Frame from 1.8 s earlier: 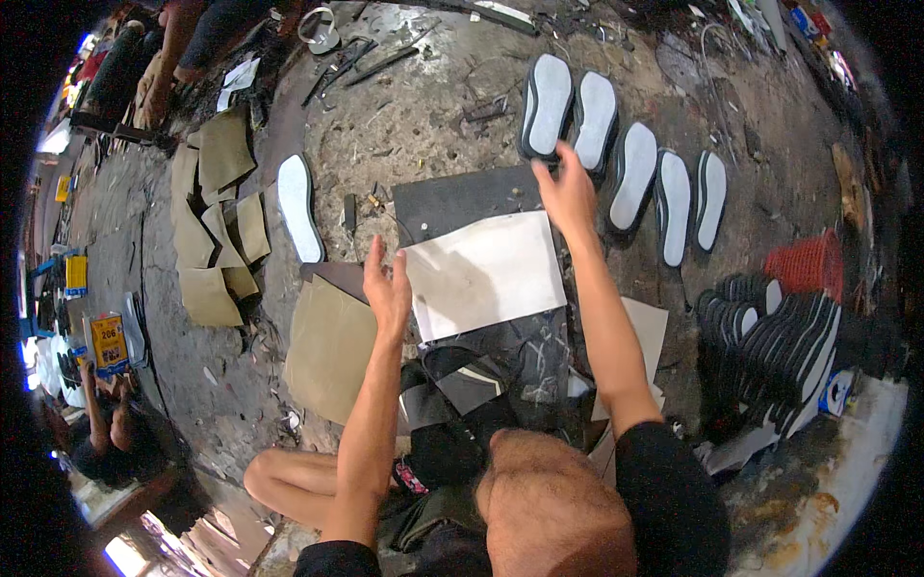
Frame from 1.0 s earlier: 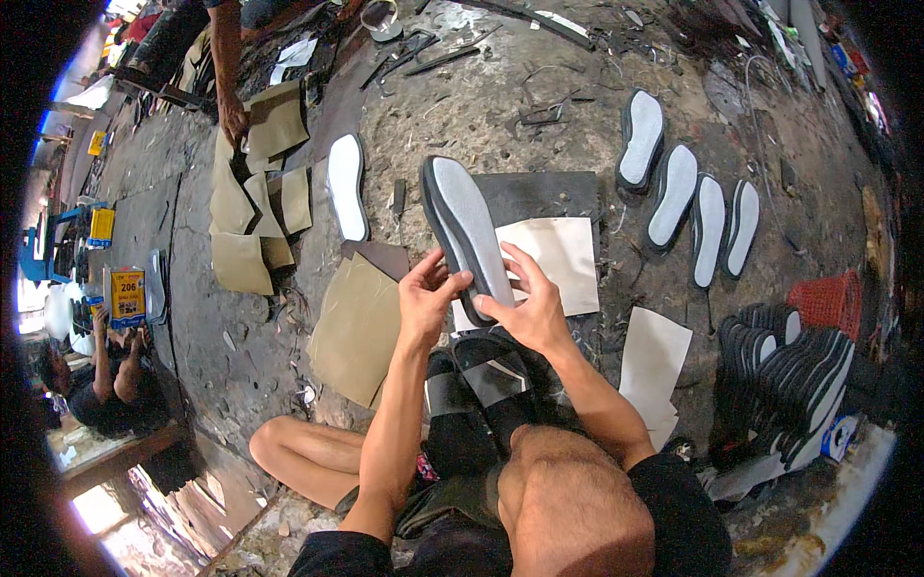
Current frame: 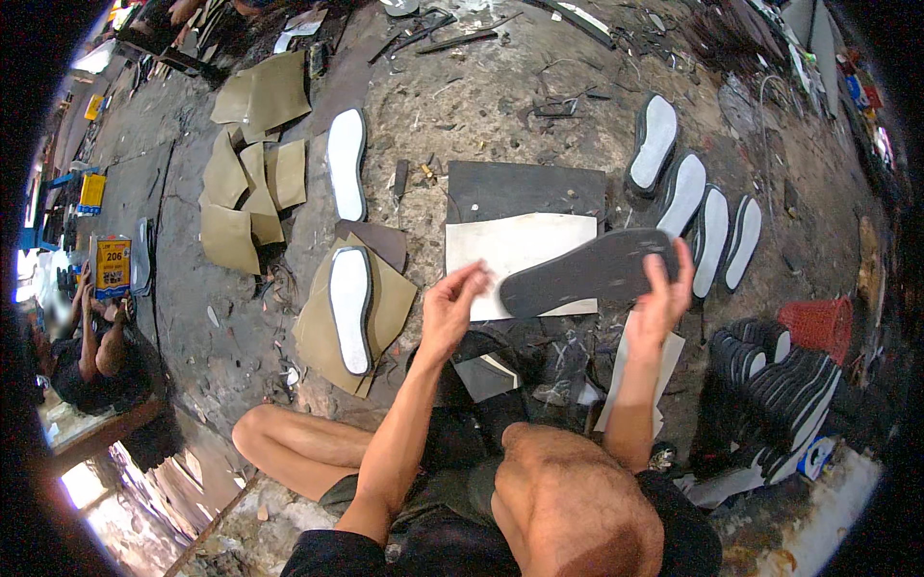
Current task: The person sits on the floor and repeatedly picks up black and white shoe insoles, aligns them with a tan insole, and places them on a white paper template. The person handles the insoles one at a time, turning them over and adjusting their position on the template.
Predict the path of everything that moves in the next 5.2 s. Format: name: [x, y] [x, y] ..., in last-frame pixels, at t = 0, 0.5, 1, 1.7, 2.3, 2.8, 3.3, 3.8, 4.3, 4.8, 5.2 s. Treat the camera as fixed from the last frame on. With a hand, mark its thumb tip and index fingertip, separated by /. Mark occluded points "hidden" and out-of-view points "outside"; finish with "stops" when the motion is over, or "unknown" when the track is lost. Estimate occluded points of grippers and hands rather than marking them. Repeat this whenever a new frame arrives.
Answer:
black and white insole: [589, 273] [674, 249] [640, 237] [528, 250] [525, 248] [525, 244] [494, 248] [434, 257] hidden hidden hidden
tan sheet with white backing: [517, 257] [551, 263] [523, 268] [525, 282] [525, 282] [525, 282] [472, 307] [459, 354] [480, 352] [504, 310] [501, 331]
left hand: [475, 277]/[470, 261] [546, 309]/[539, 273] [463, 248]/[449, 232] [465, 251]/[448, 241] [463, 249]/[448, 240] [462, 246]/[449, 233] [354, 209]/[384, 206] [376, 178]/[408, 198] [438, 196]/[471, 207] [476, 243]/[477, 213] [504, 234]/[504, 248]
right hand: [651, 257]/[675, 240] [725, 286]/[748, 284] [691, 263]/[719, 255] [595, 261]/[604, 242] [587, 257]/[597, 244] [584, 256]/[605, 245] [541, 432]/[542, 355] [490, 303]/[489, 297] [512, 284]/[533, 277] [532, 248]/[556, 237] [516, 253]/[512, 234]

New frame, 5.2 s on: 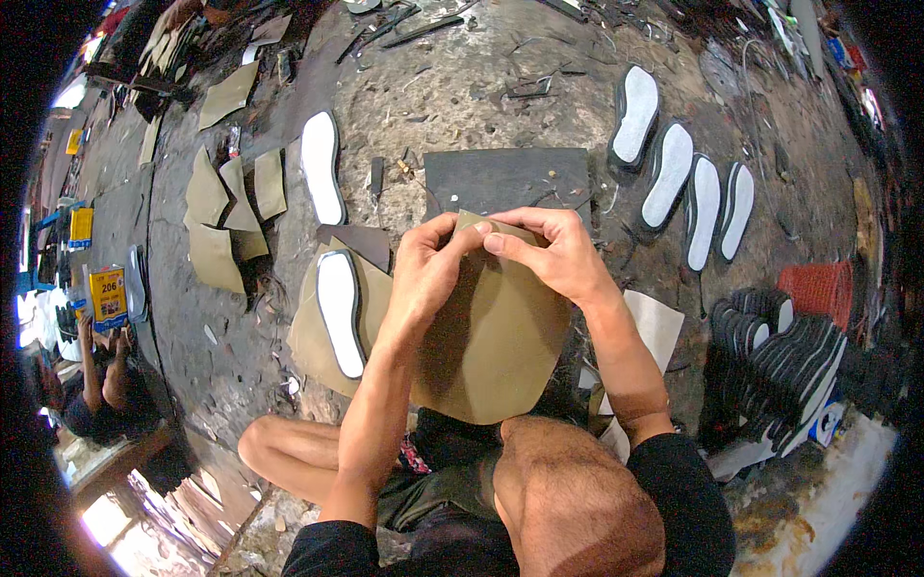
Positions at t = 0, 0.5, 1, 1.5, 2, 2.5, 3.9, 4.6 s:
black and white insole: hidden [519, 199] [513, 214] [541, 178] [537, 324] [579, 310] [521, 296] [536, 306]
black and white insole: [339, 312] [339, 312] [339, 312] [326, 307] [477, 277] [705, 243] [636, 232] [654, 241]
tan sheet with white backing: [488, 325] [566, 221] [518, 252] [533, 228] [570, 258] [552, 268] [509, 250] [527, 260]
left hand: [479, 224]/[482, 238] [344, 290]/[333, 276] [460, 261]/[441, 237] [347, 306]/[295, 286] [468, 290]/[443, 253] [536, 344]/[556, 285] [463, 250]/[456, 230] [471, 269]/[467, 238]
right hand: [493, 244]/[489, 223] [485, 284]/[505, 249] [568, 231]/[592, 204] [617, 230]/[627, 204] [605, 256]/[618, 222] [677, 253]/[691, 234] [616, 238]/[629, 236] [639, 242]/[652, 242]

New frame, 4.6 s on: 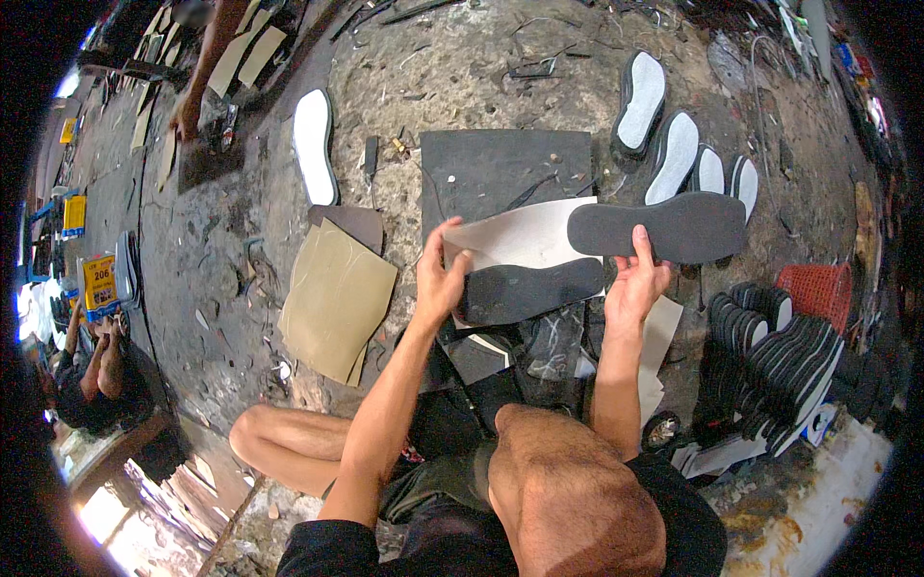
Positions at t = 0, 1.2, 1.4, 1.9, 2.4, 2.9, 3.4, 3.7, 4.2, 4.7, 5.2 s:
black and white insole: [531, 291] [523, 292] [523, 292] [559, 288] [533, 297] [529, 295] [527, 295] [527, 295] [527, 295] [533, 293] hidden
black and white insole: [657, 229] [633, 225] [635, 222] [650, 228] [661, 232] [634, 227] [533, 237] [528, 239] [524, 240] [524, 238] [500, 244]
tan sheet with white backing: [523, 245] [509, 252] [510, 247] [531, 267] [523, 253] [517, 250] [519, 265] [519, 265] [519, 265] [532, 266] [441, 309]
left hand: [464, 253]/[460, 221] [446, 237]/[461, 239] [446, 232]/[457, 239] [484, 291]/[501, 274] [473, 265]/[480, 258] [467, 268]/[449, 233] [465, 254]/[458, 238] [463, 250]/[448, 235] [460, 247]/[449, 232] [440, 235]/[440, 231] [352, 154]/[379, 186]
right hand: [640, 229]/[652, 229] [614, 228]/[628, 225] [617, 226]/[629, 224] [637, 227]/[649, 229] [648, 230]/[658, 234] [616, 229]/[628, 229] [599, 222]/[615, 209] [591, 233]/[602, 215] [585, 233]/[597, 217] [595, 238]/[602, 220] [464, 228]/[467, 152]

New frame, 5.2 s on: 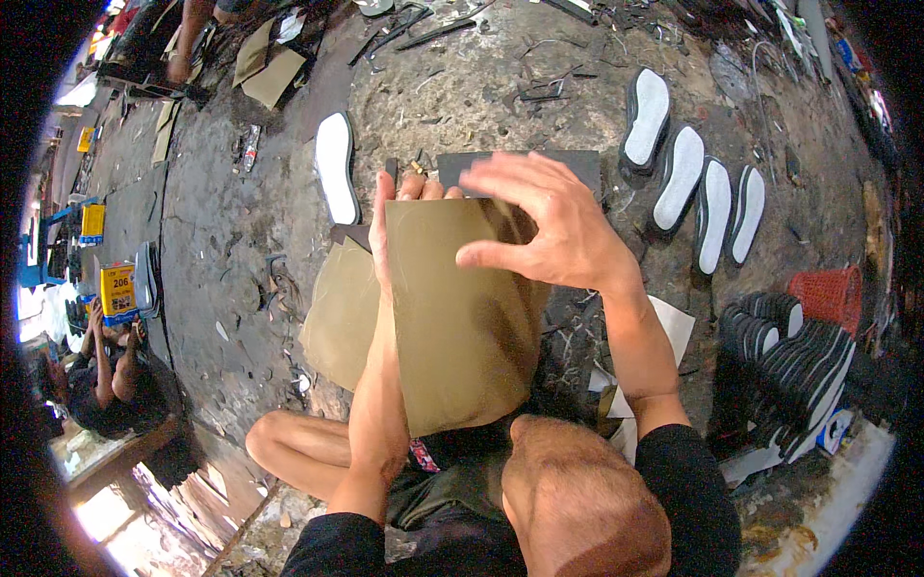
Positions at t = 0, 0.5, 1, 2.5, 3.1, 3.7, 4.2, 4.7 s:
black and white insole: [507, 260] [446, 267] hidden hidden hidden hidden hidden hidden
tan sheet with white backing: [459, 314] [463, 354] [491, 298] [228, 117] [255, 90] stops
stack of tan sheets: [339, 313] [339, 313] [339, 313] [343, 325] [343, 321] [355, 306] [374, 304] [344, 329]
left hand: [376, 175]/[401, 205] [380, 202]/[427, 213] [443, 243]/[463, 224] [298, 369]/[293, 369] [340, 337]/[331, 318] [357, 332]/[345, 312] [382, 318]/[360, 293] [341, 347]/[314, 335]
right hand: [480, 244]/[481, 174] [488, 308]/[509, 280] [509, 257]/[531, 236] [315, 269]/[304, 242] [322, 304]/[338, 271] [381, 323]/[386, 301] [388, 327]/[405, 300] [411, 277]/[421, 279]

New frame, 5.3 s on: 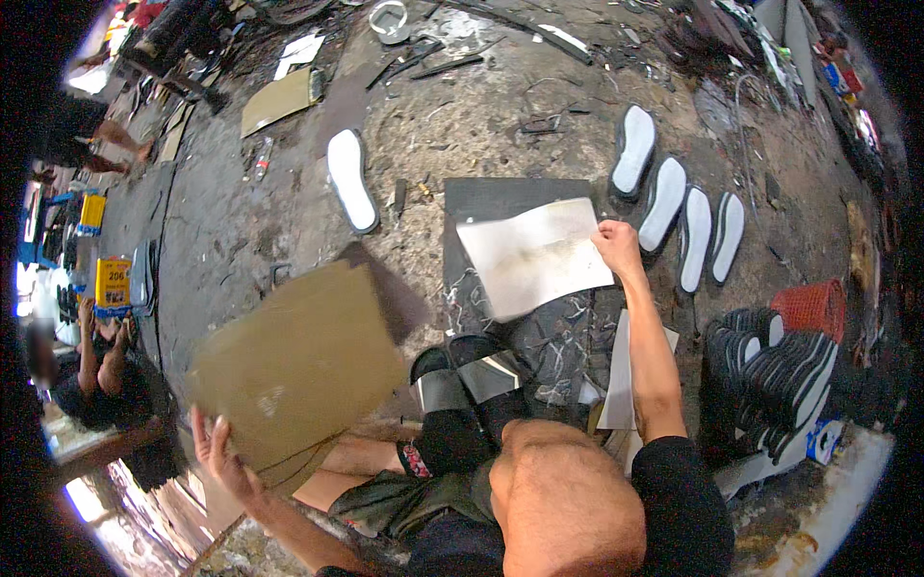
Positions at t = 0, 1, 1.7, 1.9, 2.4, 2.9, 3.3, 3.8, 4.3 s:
stack of tan sheets: [293, 372] [347, 325] stops
tan sheet with white backing: [536, 258] [520, 242] [520, 242] [520, 242] [520, 242] [552, 240] [552, 240] [517, 279] [520, 289]
black and white insole: hidden [475, 201] [443, 281] [448, 240] [543, 258] [674, 238] [674, 238] [627, 221] [523, 262]
black and white insole: [632, 150] [492, 192] [378, 310] [302, 349] [382, 284] stops
left hand: [222, 423]/[202, 399] [445, 290]/[421, 257] [380, 336]/[371, 314] [308, 367]/[297, 340] [456, 273]/[466, 264] [530, 299]/[544, 265] [531, 263]/[526, 246] [463, 259]/[446, 239] [463, 261]/[454, 251]
right hand: [594, 234]/[592, 233] [495, 264]/[516, 214] [457, 342]/[447, 295] [454, 307]/[464, 263] [606, 252]/[619, 219] [715, 272]/[729, 275] [717, 273]/[733, 278] [688, 248]/[707, 235] [585, 263]/[596, 249]

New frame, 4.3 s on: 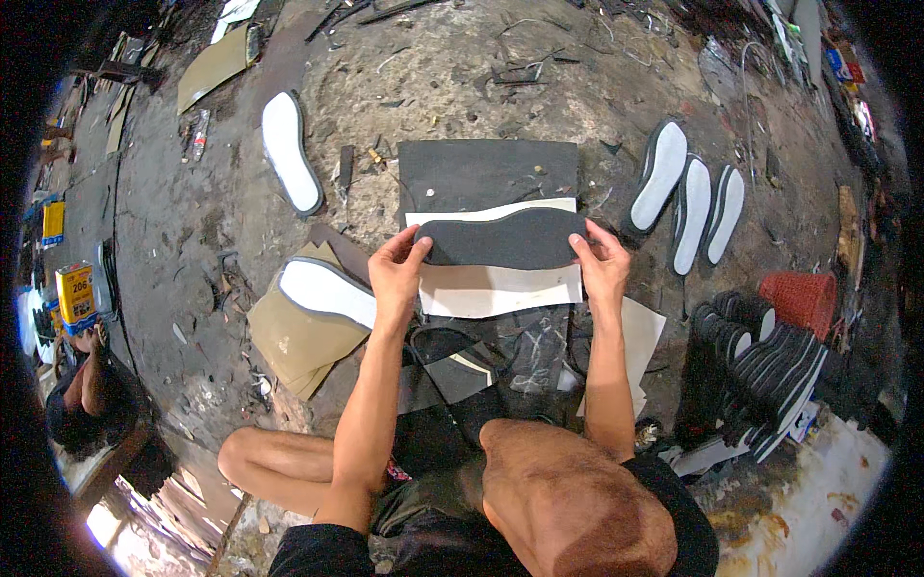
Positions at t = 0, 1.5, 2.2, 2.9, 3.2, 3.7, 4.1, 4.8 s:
tan sheet with white backing: [497, 271] [418, 314] [427, 408] [467, 360] [490, 295] [492, 288] [487, 246] [493, 296]
black and white insole: [500, 238] hidden [416, 266] [488, 250] [508, 246] [534, 241] [481, 204] [459, 279]
black and white insole: [332, 293] [332, 293] [332, 293] [332, 293] [332, 293] [349, 299] [330, 293] [454, 343]
left hand: [429, 240]/[418, 226] [322, 181]/[353, 194] [350, 195]/[415, 189] [459, 237]/[458, 250] [459, 312]/[449, 262] [355, 293]/[306, 301] [354, 292]/[306, 290] [411, 360]/[444, 329]
right hand: [572, 239]/[584, 222] [486, 340]/[479, 277] [469, 308]/[485, 290] [477, 266]/[474, 245] [570, 212]/[564, 183] [540, 241]/[524, 191] [497, 203]/[503, 151] [535, 311]/[542, 262]

